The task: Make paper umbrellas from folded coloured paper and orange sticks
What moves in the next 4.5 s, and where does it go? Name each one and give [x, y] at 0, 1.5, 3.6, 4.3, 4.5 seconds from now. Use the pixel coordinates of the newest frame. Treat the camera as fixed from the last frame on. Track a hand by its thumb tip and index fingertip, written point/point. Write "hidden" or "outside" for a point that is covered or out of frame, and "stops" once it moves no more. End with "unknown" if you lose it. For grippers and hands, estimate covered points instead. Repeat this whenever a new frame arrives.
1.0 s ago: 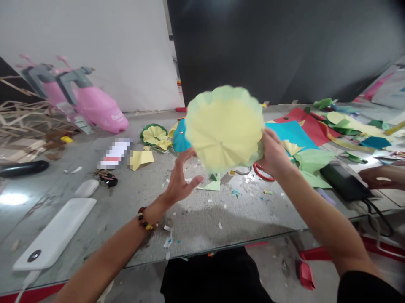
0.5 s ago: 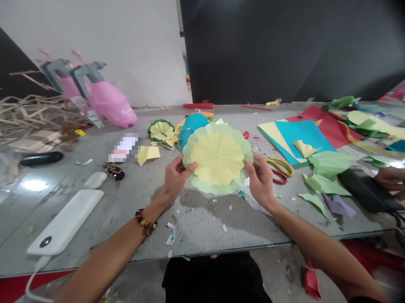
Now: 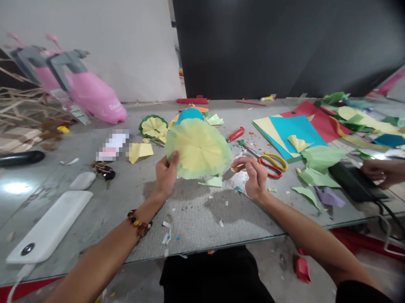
green and yellow pleated paper canopy: [199, 149] [206, 154] [210, 172] [212, 180] [211, 180]
right hand: [248, 163]/[235, 163] [235, 172]/[233, 173] [224, 170]/[223, 168] [226, 169]/[220, 177] [218, 178]/[219, 178]

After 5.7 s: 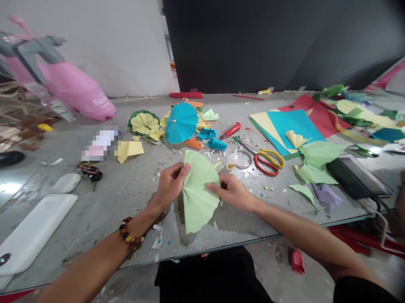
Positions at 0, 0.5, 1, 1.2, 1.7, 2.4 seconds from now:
green and yellow pleated paper canopy: [200, 190] [200, 192] [202, 183] [204, 179] [207, 172] [209, 169]
left hand: [191, 165]/[187, 178] [188, 163]/[187, 166] [195, 167]/[194, 173] [194, 168]/[192, 176] [196, 170]/[192, 180] [197, 170]/[199, 163]
right hand: [206, 186]/[213, 194] [206, 186]/[213, 195] [208, 180]/[213, 188] [210, 177]/[214, 185] [215, 171]/[216, 178] [216, 169]/[218, 176]

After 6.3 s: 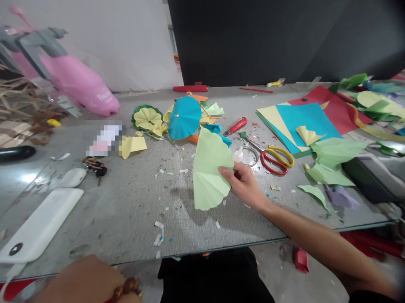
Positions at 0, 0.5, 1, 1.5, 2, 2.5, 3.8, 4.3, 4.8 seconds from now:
green and yellow pleated paper canopy: [211, 169] [211, 169] [214, 171] [214, 162] [202, 151] [198, 166] [186, 147] [190, 149] [205, 160]
small white glue bottle: [239, 154] [239, 154] [239, 154] [239, 154] [239, 154] [239, 154] [257, 126] [263, 125] [263, 125]
right hand: [221, 168]/[221, 176] [221, 168]/[221, 176] [227, 162]/[226, 177] [225, 164]/[222, 175] [227, 161]/[221, 169] [216, 175]/[216, 177] [244, 133]/[250, 131] [258, 127]/[276, 116] [231, 154]/[236, 136]

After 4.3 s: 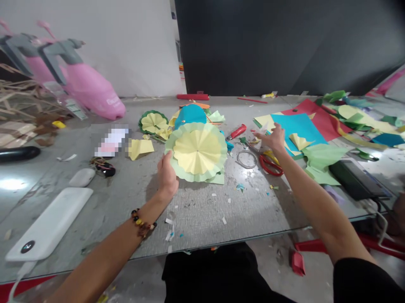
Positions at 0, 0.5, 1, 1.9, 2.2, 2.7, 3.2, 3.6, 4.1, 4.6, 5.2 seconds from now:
green and yellow pleated paper canopy: [197, 151] [212, 162] [217, 163] [217, 160] [218, 161] [218, 162] [219, 160] [220, 164] [220, 169] [219, 171] [221, 180]
left hand: [171, 151]/[173, 151] [189, 154]/[185, 144] [202, 164]/[200, 153] [205, 170]/[198, 155] [203, 168]/[197, 153] [207, 172]/[201, 153] [202, 166]/[200, 161] [199, 165]/[198, 165] [201, 164]/[198, 156] [202, 165]/[199, 155] [209, 175]/[213, 163]
right hand: [256, 133]/[272, 124] [235, 156]/[239, 141] [232, 166]/[230, 154] [234, 167]/[230, 152] [234, 165]/[232, 152] [234, 166]/[233, 151] [234, 163]/[233, 157] [239, 161]/[239, 163] [237, 159]/[234, 163] [233, 163]/[232, 165] [229, 170]/[230, 174]

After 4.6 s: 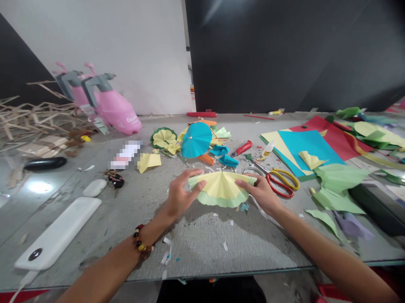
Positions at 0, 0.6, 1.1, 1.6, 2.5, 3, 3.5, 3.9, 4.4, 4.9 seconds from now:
green and yellow pleated paper canopy: [222, 189] [224, 199] [223, 198] [227, 195] [224, 176] [220, 175] [226, 175] [225, 174] [223, 182] [221, 179]
left hand: [205, 182]/[203, 171] [212, 192]/[215, 180] [210, 192]/[212, 192] [209, 192]/[212, 189] [207, 188]/[207, 170] [211, 192]/[211, 172] [212, 198]/[221, 184] [207, 192]/[219, 179] [203, 187]/[210, 173] [200, 182]/[198, 163]
right hand: [236, 181]/[236, 183] [232, 188]/[234, 193] [238, 180]/[237, 192] [244, 174]/[246, 187] [250, 170]/[245, 171] [241, 177]/[239, 173] [237, 182]/[238, 180] [239, 180]/[236, 180] [248, 176]/[248, 176] [291, 157]/[291, 157]

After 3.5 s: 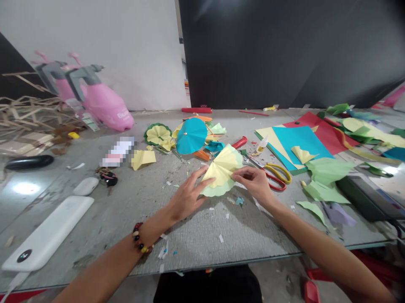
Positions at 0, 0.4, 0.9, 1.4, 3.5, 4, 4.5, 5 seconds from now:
green and yellow pleated paper canopy: [221, 171] [220, 169] [218, 177] [216, 174] hidden [211, 169] stops
bright yellow paper sheet: hidden hidden hidden hidden [280, 134] [287, 102] [175, 188] [206, 180]
left hand: [208, 193]/[216, 179] [203, 188]/[214, 174] [199, 182]/[205, 168] [195, 177]/[193, 158] unknown
right hand: [232, 177]/[233, 175] [233, 175]/[231, 175] [243, 171]/[242, 170] [284, 152]/[284, 152] [287, 139]/[290, 141] [314, 91]/[303, 86] [216, 208]/[203, 211] [226, 187]/[229, 177]

